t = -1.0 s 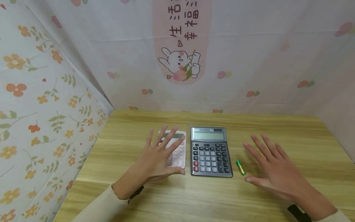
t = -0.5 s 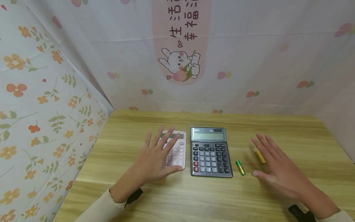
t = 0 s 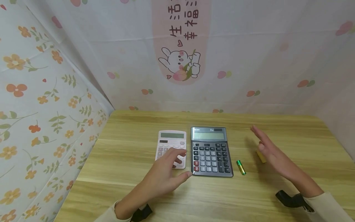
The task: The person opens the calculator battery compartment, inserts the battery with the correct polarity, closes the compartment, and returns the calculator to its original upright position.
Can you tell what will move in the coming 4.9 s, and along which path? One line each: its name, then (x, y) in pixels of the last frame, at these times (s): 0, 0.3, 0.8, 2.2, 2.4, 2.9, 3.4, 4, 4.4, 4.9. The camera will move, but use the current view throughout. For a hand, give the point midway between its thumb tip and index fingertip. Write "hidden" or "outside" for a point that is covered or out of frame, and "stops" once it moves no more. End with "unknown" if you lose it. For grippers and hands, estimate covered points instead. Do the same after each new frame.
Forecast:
left hand: (191, 164) (193, 175) (192, 175) (195, 174) (194, 174) (190, 172) (185, 170) (187, 171) (187, 167) (191, 167)
right hand: (257, 133) (248, 127) (228, 127) (226, 131) (226, 131) (227, 132) (225, 133) (227, 133) (230, 133) (230, 132)

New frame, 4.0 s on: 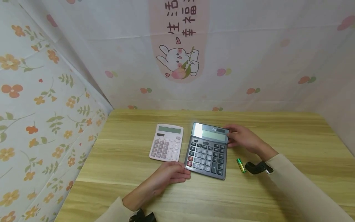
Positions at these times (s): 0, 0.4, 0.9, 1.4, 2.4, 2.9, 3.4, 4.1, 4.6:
large dark gray calculator: (207, 151) (208, 149) (209, 149) (208, 149) (208, 140) (209, 136) (211, 135) (215, 138) (216, 143)
left hand: (187, 170) (187, 166) (190, 166) (192, 166) (190, 156) (190, 152) (191, 150) (194, 152) (194, 155)
right hand: (227, 131) (230, 131) (230, 131) (230, 131) (233, 128) (238, 123) (240, 122) (238, 125) (237, 130)

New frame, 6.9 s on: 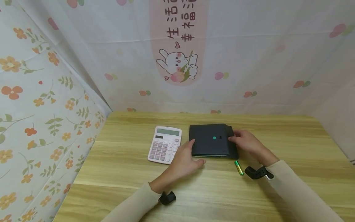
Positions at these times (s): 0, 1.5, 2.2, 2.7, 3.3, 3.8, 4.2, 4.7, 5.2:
left hand: (201, 150) (202, 150) (202, 151) (201, 151) (201, 150) (202, 146) (203, 141) stops

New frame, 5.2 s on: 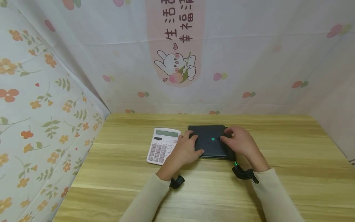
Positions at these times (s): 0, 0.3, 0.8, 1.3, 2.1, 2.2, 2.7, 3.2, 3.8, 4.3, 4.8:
right hand: (225, 136) (222, 137) (222, 141) (221, 140) (220, 141) (220, 141) (219, 141) (219, 141) (219, 141) (221, 141) (221, 143)

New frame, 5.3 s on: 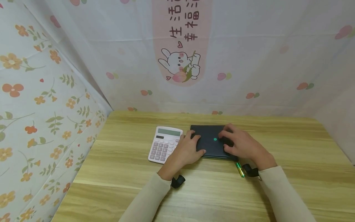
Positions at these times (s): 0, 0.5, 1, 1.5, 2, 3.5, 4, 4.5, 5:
small black battery cover: (227, 141) (227, 139) (227, 139) (227, 138) (228, 139) (230, 139) (231, 139) (233, 139) (236, 138)
right hand: (224, 142) (225, 140) (225, 139) (225, 139) (226, 140) (229, 141) (231, 141) (233, 140) (237, 140)

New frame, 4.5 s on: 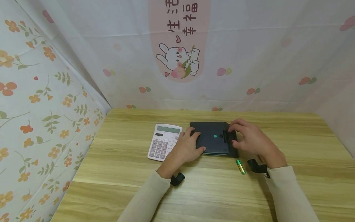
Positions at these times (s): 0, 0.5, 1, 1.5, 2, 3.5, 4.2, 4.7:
small black battery cover: (233, 136) (236, 135) (242, 134) (247, 134) (252, 135) (261, 139) stops
right hand: (233, 137) (237, 137) (242, 138) (246, 138) (252, 138) (261, 143) (262, 143) (264, 144)

